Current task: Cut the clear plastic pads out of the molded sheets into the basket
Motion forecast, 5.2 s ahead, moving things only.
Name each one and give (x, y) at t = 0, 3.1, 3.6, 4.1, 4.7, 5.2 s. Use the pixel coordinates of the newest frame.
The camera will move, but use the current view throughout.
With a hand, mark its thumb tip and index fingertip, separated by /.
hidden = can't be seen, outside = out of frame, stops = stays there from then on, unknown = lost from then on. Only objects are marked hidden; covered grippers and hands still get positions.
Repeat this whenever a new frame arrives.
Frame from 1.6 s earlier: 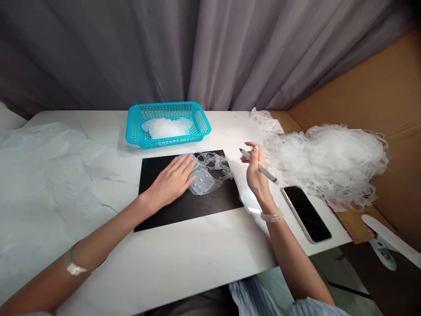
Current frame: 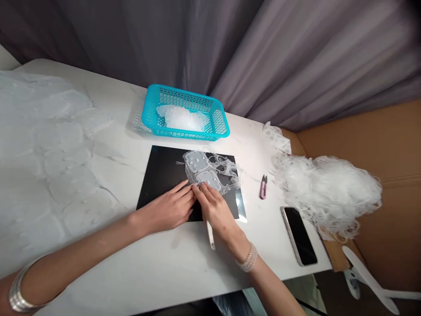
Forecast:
white pen-style craft knife: (208, 225) (333, 233) (223, 184) (273, 229) (245, 189) (219, 193)
clear plastic pad: (208, 179) (185, 118) hidden hidden hidden hidden
clear plastic pad: (196, 162) (196, 162) (205, 176) (222, 198) (206, 172) (204, 170)
clear molded sheet remnant: (210, 171) (210, 171) (211, 183) (227, 210) (208, 191) (203, 188)
left hand: (191, 208)/(199, 196) (192, 125)/(179, 87) (200, 184)/(204, 171) (217, 192)/(211, 191) (196, 195)/(205, 186) (193, 195)/(201, 184)
right hand: (201, 198)/(189, 187) (321, 269)/(288, 248) (221, 174)/(224, 177) (255, 209)/(260, 221) (234, 174)/(231, 164) (205, 181)/(198, 181)

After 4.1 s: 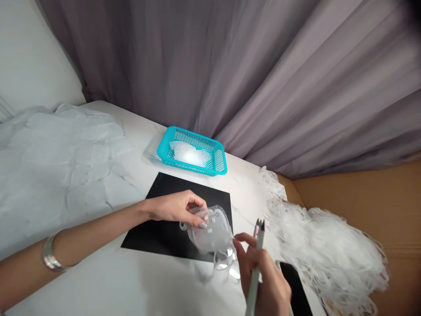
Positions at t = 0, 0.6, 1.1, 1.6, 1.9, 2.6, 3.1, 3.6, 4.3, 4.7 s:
white pen-style craft knife: (255, 270) (236, 227) (211, 227) (207, 241) (207, 239) (206, 246) (288, 216) (249, 261) (225, 236) (244, 227)
clear plastic pad: (212, 230) (202, 204) (200, 201) (200, 201) (200, 201) (200, 201) (250, 199) (205, 214) (201, 215) (188, 198)
clear molded sheet remnant: (214, 242) (201, 224) (197, 220) (197, 220) (197, 220) (197, 220) (206, 225) (201, 233) (201, 232) (210, 226)
left hand: (208, 223)/(203, 222) (189, 226)/(200, 218) (186, 226)/(195, 215) (185, 225)/(193, 214) (188, 227)/(191, 219) (186, 228)/(192, 221) (183, 227)/(194, 222) (199, 191)/(206, 212) (201, 208)/(206, 207) (190, 176)/(202, 186)
right hand: (241, 246)/(243, 260) (227, 209)/(226, 200) (200, 212)/(193, 211) (200, 221)/(193, 219) (198, 219)/(193, 215) (201, 222)/(192, 214) (263, 201)/(263, 199) (219, 231)/(208, 220) (212, 208)/(225, 223) (231, 204)/(243, 217)

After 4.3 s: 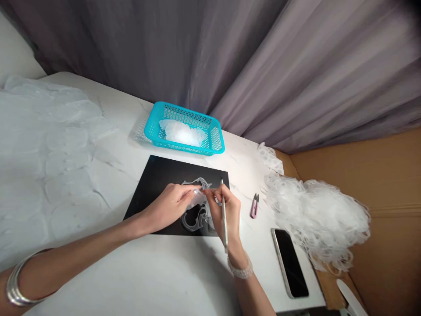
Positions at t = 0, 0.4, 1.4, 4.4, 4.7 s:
white pen-style craft knife: (224, 216) (244, 205) (248, 221) (254, 254) (223, 262)
clear plastic pad: (199, 197) (183, 182) (198, 189) hidden hidden
clear molded sheet remnant: (199, 213) (208, 206) (203, 215) hidden hidden
left hand: (197, 190)/(204, 188) (183, 158)/(197, 168) (186, 167)/(206, 173) (35, 253)/(54, 240) (27, 255)/(42, 248)
right hand: (209, 190)/(223, 203) (229, 184)/(242, 196) (214, 192)/(233, 203) (242, 234)/(242, 221) (212, 245)/(209, 228)

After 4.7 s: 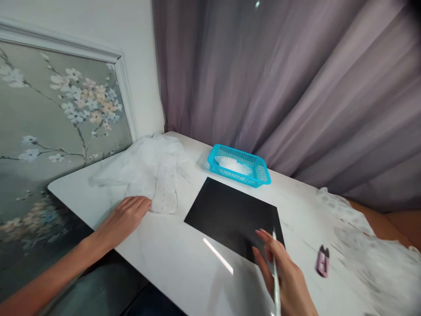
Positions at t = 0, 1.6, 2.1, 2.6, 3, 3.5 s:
white pen-style craft knife: (276, 274) (352, 236) (327, 286) (316, 243) (276, 228) (263, 228)
long clear molded sheet: (166, 184) (240, 165) (218, 214) (216, 225) (212, 231) (212, 231)
clear plastic pad: hidden hidden (268, 215) (260, 210) (256, 207) (256, 207)
right hand: (262, 250)/(258, 237) (319, 214)/(340, 226) (305, 269)/(313, 271) (299, 219)/(290, 215) (257, 209)/(254, 208) (252, 209)/(245, 206)

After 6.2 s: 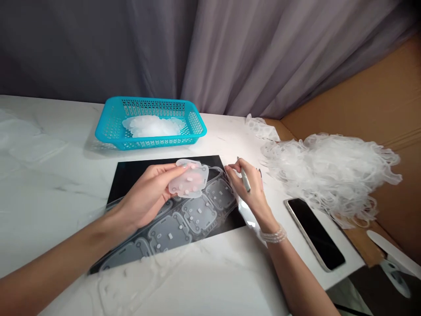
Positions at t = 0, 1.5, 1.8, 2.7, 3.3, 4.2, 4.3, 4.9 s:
white pen-style craft knife: (244, 176) (249, 198) (274, 187) (302, 183) (272, 225) (249, 263) (243, 259) (263, 224)
clear plastic pad: (189, 179) (199, 171) (190, 182) hidden hidden hidden hidden hidden
left hand: (192, 167)/(200, 171) (176, 163)/(193, 172) (171, 158)/(197, 169) (190, 190)/(196, 172) (203, 223)/(211, 204) stops
right hand: (228, 167)/(240, 175) (210, 180)/(235, 192) (253, 159)/(253, 177) (283, 159)/(277, 153) (248, 205)/(245, 192) (226, 222)/(213, 217) (224, 222)/(211, 214) (235, 196)/(226, 186)

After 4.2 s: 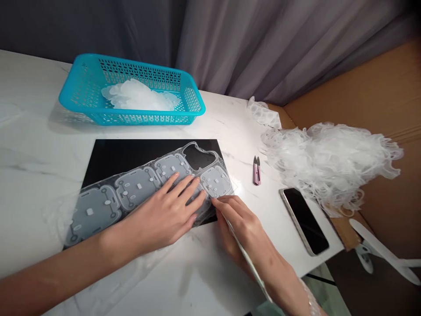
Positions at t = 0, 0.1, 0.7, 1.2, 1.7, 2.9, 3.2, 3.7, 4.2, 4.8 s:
white pen-style craft knife: (245, 255) (237, 249) (260, 214) (345, 214) (316, 268) (307, 225) (304, 224) (295, 272) (271, 232) (264, 209)
long clear molded sheet: (141, 209) (141, 209) (141, 209) (134, 217) (130, 233) (130, 233) (130, 233) (130, 233) (130, 233) (138, 224)
clear plastic pad: (216, 183) (216, 183) (215, 175) (268, 179) (194, 187) (218, 187) (219, 186) (189, 210) (127, 75) hidden
left hand: (196, 212)/(204, 192) (195, 211)/(204, 192) (195, 212)/(204, 192) (200, 189)/(201, 195) (170, 156)/(207, 179) (172, 163)/(197, 182) (173, 163)/(198, 182) (173, 168)/(205, 184) (148, 98)/(149, 62) (196, 154)/(203, 157)
right hand: (222, 211)/(208, 205) (219, 211)/(205, 202) (233, 184)/(223, 172) (303, 183)/(300, 168) (278, 204)/(252, 217) (242, 190)/(268, 202) (244, 189)/(270, 202) (247, 207)/(258, 230) (230, 198)/(246, 212) (228, 186)/(248, 193)

